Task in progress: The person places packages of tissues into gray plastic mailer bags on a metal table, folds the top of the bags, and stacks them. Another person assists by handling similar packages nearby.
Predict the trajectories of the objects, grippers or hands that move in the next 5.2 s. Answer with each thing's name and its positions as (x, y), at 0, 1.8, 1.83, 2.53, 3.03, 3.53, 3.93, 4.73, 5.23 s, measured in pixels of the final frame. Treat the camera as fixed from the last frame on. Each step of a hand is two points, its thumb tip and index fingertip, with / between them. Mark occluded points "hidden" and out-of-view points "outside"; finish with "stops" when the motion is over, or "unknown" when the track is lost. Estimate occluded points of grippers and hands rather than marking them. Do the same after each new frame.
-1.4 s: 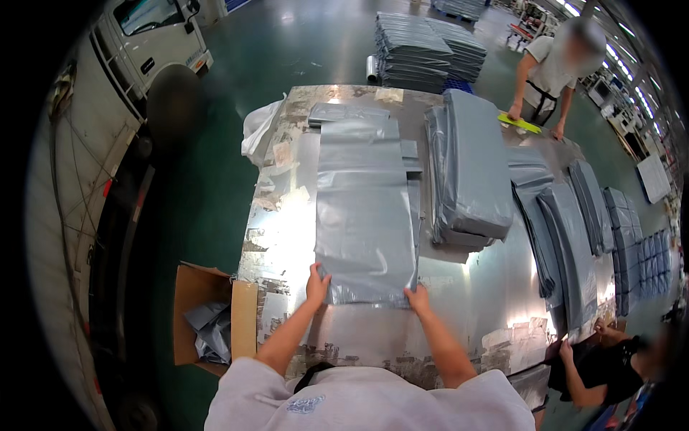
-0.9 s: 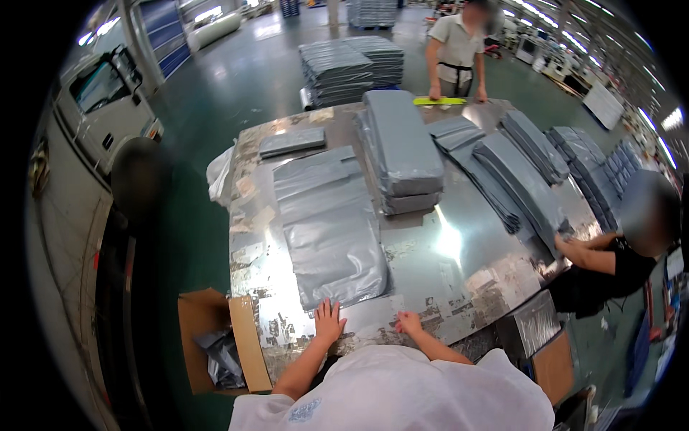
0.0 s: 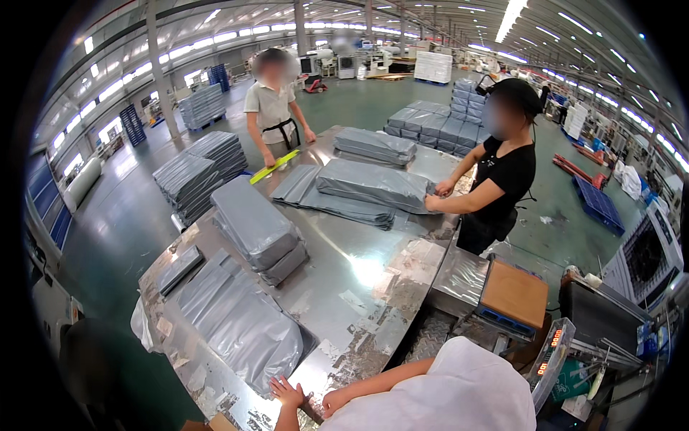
blue tissue package: hidden hidden hidden (613, 330) (613, 330) (613, 330) (613, 330) (417, 310) (350, 311)
right hand: (328, 418)/(332, 412) (351, 356)/(354, 372) (351, 355)/(355, 372) (353, 356)/(356, 373) (353, 356)/(356, 373) (381, 331)/(378, 340) (529, 309)/(536, 321) (356, 314)/(354, 317) (401, 276)/(407, 285)

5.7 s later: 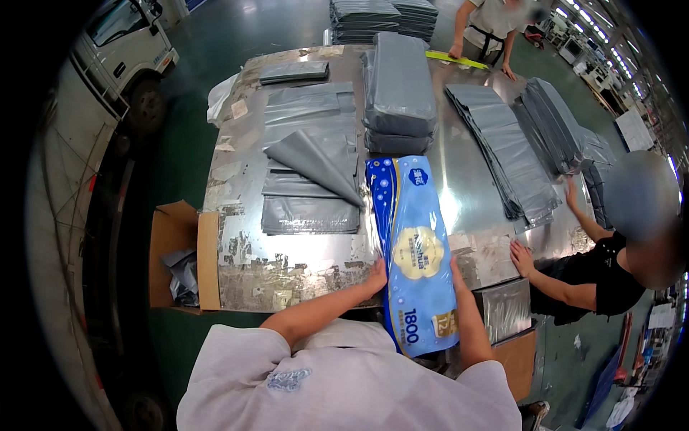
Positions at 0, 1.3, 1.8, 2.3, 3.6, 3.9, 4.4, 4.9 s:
gray plastic mailer bag: (312, 172) (309, 146) (292, 145) (287, 162) (276, 155) (277, 155) (259, 164) (281, 166)
blue tissue package: (415, 253) (375, 233) (373, 240) (348, 245) (289, 271) (289, 267) stops
left hand: (390, 264)/(381, 256) (326, 176)/(330, 170) (299, 215)/(298, 202) (296, 230)/(306, 217) (277, 216)/(281, 205) (275, 225)/(277, 204) (271, 209)/(268, 203) (277, 227)/(277, 229)
right hand: (453, 256)/(439, 257) (422, 285)/(428, 272) (423, 282)/(427, 271) (404, 281)/(427, 262) (346, 277)/(352, 287) (335, 202)/(337, 199) (348, 207)/(349, 204) (352, 236)/(357, 238)

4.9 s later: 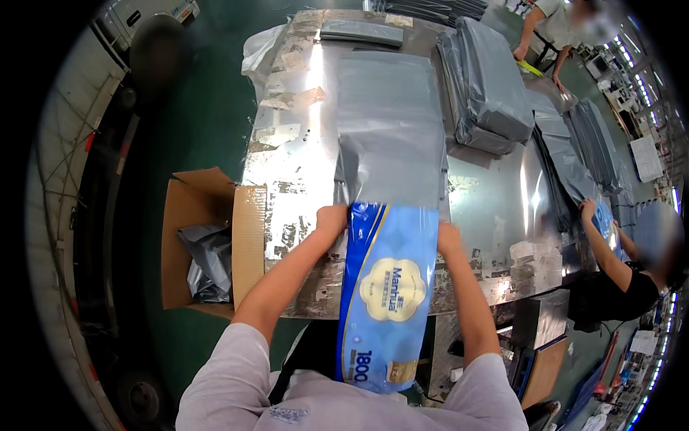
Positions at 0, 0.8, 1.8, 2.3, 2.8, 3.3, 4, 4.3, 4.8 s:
gray plastic mailer bag: (392, 145) (394, 185) (387, 184) (399, 182) (397, 160) (417, 140) (510, 64) (517, 65) (517, 65)
blue tissue package: (388, 275) (395, 191) hidden hidden hidden hidden hidden hidden hidden
gray plastic mailer bag: hidden hidden hidden hidden hidden hidden (420, 103) (405, 115) (403, 122)
left hand: (343, 215)/(342, 217) (319, 301)/(307, 309) (207, 269)/(209, 271) (330, 276)/(355, 277) (330, 220)/(338, 229) (369, 190)/(363, 177) (496, 90)/(485, 101) (413, 191)/(416, 181) (364, 169)/(368, 159)
right hand: (431, 235)/(435, 237) (416, 322)/(420, 329) (415, 304)/(410, 304) (424, 296)/(407, 285) (426, 241)/(419, 251) (451, 209)/(441, 203) (556, 112)/(543, 110) (472, 237)/(468, 236) (443, 241)/(439, 240)

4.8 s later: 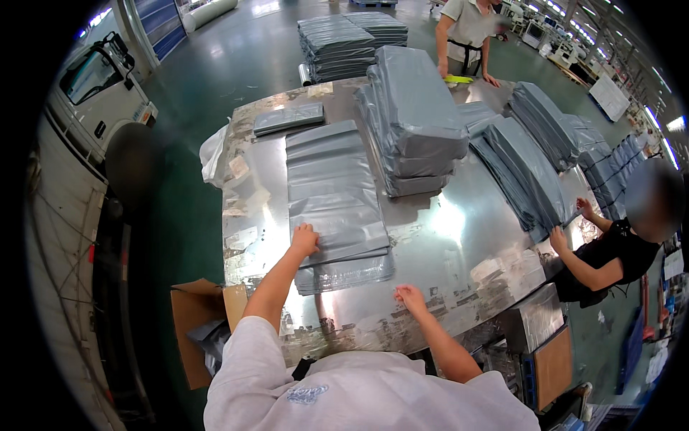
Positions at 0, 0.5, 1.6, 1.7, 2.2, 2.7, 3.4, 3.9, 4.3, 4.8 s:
gray plastic mailer bag: (335, 197) (327, 199) (326, 191) (326, 192) (335, 215) (327, 214) (327, 214) (327, 214) (323, 218) (320, 215)
blue tissue package: hidden hidden (549, 337) (549, 337) (549, 337) (564, 367) (410, 331) (371, 314) (347, 334) (354, 334)
left hand: (314, 250)/(315, 241) (324, 285)/(328, 277) (326, 286)/(330, 270) (325, 287)/(329, 271) (335, 289)/(332, 273) (332, 289)/(329, 270) (333, 290)/(330, 269) (307, 244)/(302, 225) (307, 274)/(308, 264) (299, 258)/(295, 253)
right hand: (400, 289)/(398, 289) (359, 252)/(349, 228) (342, 241)/(337, 232) (342, 247)/(338, 240) (365, 289)/(363, 272) (535, 309)/(537, 308) (358, 246)/(363, 236) (392, 287)/(409, 275) (380, 271)/(383, 262) (383, 248)/(382, 243)

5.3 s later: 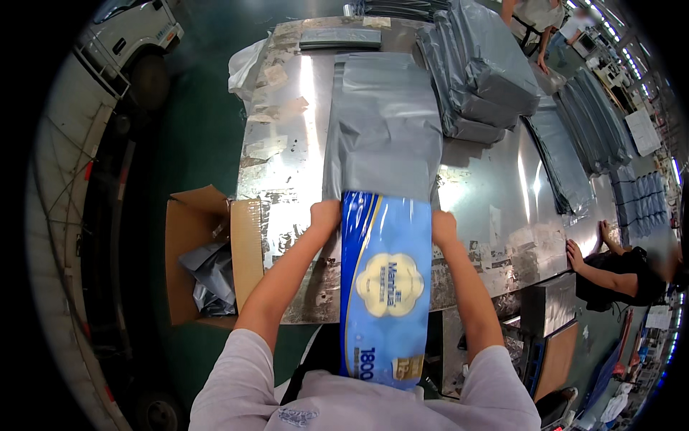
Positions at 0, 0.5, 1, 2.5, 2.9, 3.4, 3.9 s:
gray plastic mailer bag: (388, 138) (386, 232) (389, 200) (392, 184) (390, 157) (485, 50) (549, 42)
left hand: (337, 207)/(336, 210) (335, 335)/(332, 331) (339, 313)/(331, 311) (321, 275)/(328, 267) (333, 215)/(338, 214) (411, 147)/(394, 118) (505, 79)/(493, 74)
right hand: (429, 222)/(432, 224) (421, 335)/(422, 328) (414, 308)/(418, 313) (428, 283)/(424, 274) (414, 225)/(411, 225) (515, 157)/(503, 139) (557, 106)/(544, 105)

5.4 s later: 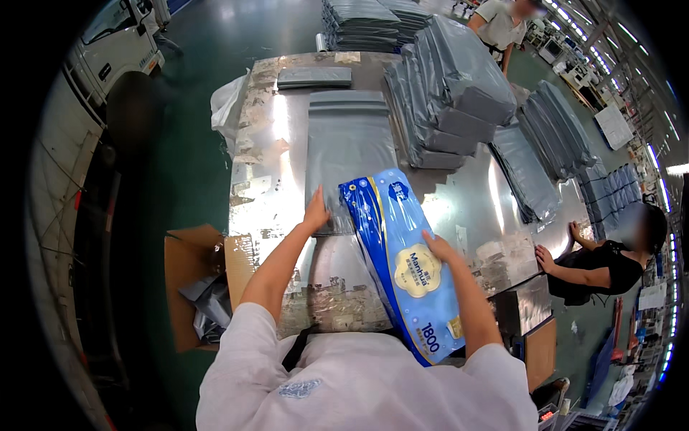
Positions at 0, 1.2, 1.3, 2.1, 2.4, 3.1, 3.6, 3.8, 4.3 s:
gray plastic mailer bag: (347, 162) (353, 165) (351, 167) (350, 164) (353, 165) (359, 248) (358, 219) stops
blue tissue package: (404, 262) (364, 286) (362, 286) (362, 292) (362, 292) (362, 292) hidden hidden hidden
left hand: (331, 210)/(324, 184) (323, 224)/(330, 209) (319, 225)/(326, 211) (313, 216)/(311, 215) (313, 223)/(312, 224) (326, 348)/(330, 337) (339, 335)/(330, 336) (387, 325)/(385, 321) (217, 321)/(213, 319)
right hand: (426, 232)/(439, 231) (401, 206)/(398, 207) (402, 214)/(401, 216) (394, 217)/(398, 211) (394, 234)/(395, 236) (404, 351)/(403, 342) (393, 328)/(396, 332) (391, 325)/(388, 329) (401, 327)/(396, 326)

